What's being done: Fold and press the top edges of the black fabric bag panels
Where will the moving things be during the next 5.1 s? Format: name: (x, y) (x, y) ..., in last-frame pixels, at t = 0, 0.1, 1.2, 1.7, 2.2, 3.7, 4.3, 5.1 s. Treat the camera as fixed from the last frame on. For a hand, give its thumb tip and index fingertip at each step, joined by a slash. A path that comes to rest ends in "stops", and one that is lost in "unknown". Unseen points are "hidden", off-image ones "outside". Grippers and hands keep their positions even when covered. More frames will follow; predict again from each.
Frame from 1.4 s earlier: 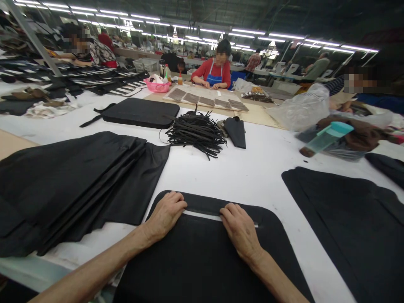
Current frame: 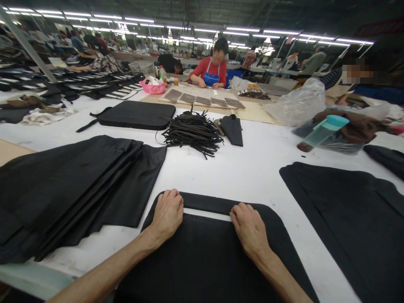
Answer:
black fabric panel with slit: (208, 255) (209, 256) (210, 253) (213, 255) (214, 257) (212, 255) (215, 254) (216, 253)
left hand: (181, 202)/(182, 208) (180, 201)/(182, 208) (180, 203)/(185, 202) (187, 212)/(189, 216) (193, 224)/(208, 212) (204, 225)/(218, 214) (208, 225)/(216, 214) (219, 221)/(239, 213)
right hand: (235, 213)/(234, 218) (234, 212)/(234, 218) (233, 211)/(234, 218) (234, 210)/(234, 217) (235, 209)/(234, 215) (240, 215)/(234, 206) (249, 211)/(249, 216) (251, 214)/(249, 214)

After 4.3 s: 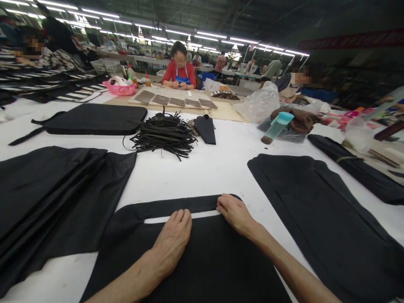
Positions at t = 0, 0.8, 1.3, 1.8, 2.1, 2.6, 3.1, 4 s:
black fabric panel with slit: (189, 257) (191, 256) (190, 254) (194, 258) (190, 254) (189, 248) (190, 250) (190, 253)
left hand: (181, 228)/(191, 216) (193, 222)/(212, 209) (195, 221)/(216, 210) (201, 248)/(211, 221) (168, 246)/(172, 225) (166, 238)/(167, 222) (165, 239)/(165, 222) (161, 241)/(165, 225)
right hand: (220, 206)/(221, 211) (222, 209)/(221, 209) (227, 203)/(228, 203) (244, 208)/(242, 211) (185, 211)/(186, 215) (167, 206)/(166, 209) (167, 209)/(166, 209) (169, 203)/(170, 201)

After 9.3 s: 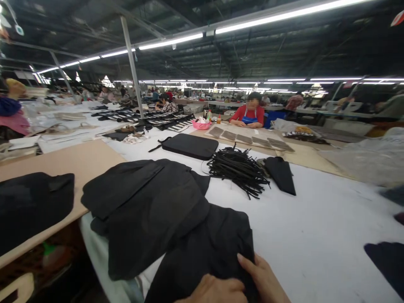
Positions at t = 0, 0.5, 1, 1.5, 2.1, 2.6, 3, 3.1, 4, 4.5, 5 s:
black fabric panel with slit: (208, 252) (225, 257) (241, 261) (258, 266) (289, 298) outside outside outside outside (262, 299) outside
black fabric sheet: (151, 219) (154, 210) (154, 207) (129, 172) (149, 196) stops
left hand: (232, 297)/(235, 299) (169, 244)/(177, 227) (165, 233)/(172, 231) (139, 159)/(137, 155) (243, 264)/(238, 270) (260, 259)/(257, 265) (248, 256)/(243, 255) (254, 260)/(254, 263) (259, 258)/(263, 254) (241, 239)/(247, 238) unknown

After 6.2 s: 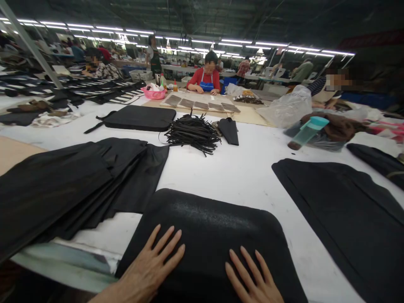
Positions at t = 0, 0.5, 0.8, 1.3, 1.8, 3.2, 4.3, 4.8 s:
black fabric panel with slit: (208, 248) (209, 243) (204, 242) (205, 239) (208, 235) (203, 235) (207, 238) (206, 231)
left hand: (155, 279)/(185, 248) (161, 233)/(167, 221) (170, 195)/(176, 191) (167, 199)/(161, 197) (170, 195)/(166, 189) (186, 190)/(184, 197) (175, 191)/(171, 195) (166, 196)/(161, 195)
right hand: (237, 285)/(225, 265) (266, 251)/(263, 232) (248, 210)/(248, 202) (253, 212)/(258, 217) (258, 204)/(258, 213) (226, 200)/(227, 203) (255, 210)/(254, 208) (259, 203)/(253, 205)

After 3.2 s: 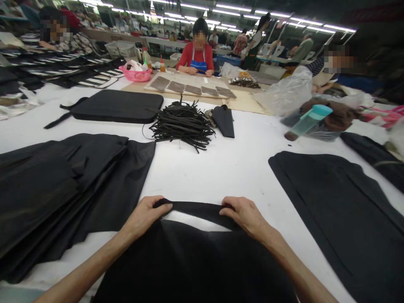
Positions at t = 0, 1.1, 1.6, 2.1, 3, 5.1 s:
black fabric panel with slit: (196, 257) (200, 259) (199, 251) (205, 251) (207, 243) (186, 255)
left hand: (174, 204)/(173, 210) (162, 205)/(158, 206) (149, 214)/(145, 210) (152, 206)/(148, 206) (160, 209)/(155, 197) (155, 218)/(156, 208)
right hand: (221, 209)/(223, 211) (253, 219)/(252, 214) (257, 211)/(250, 211) (273, 243)/(252, 219) (282, 232)/(261, 224) unknown

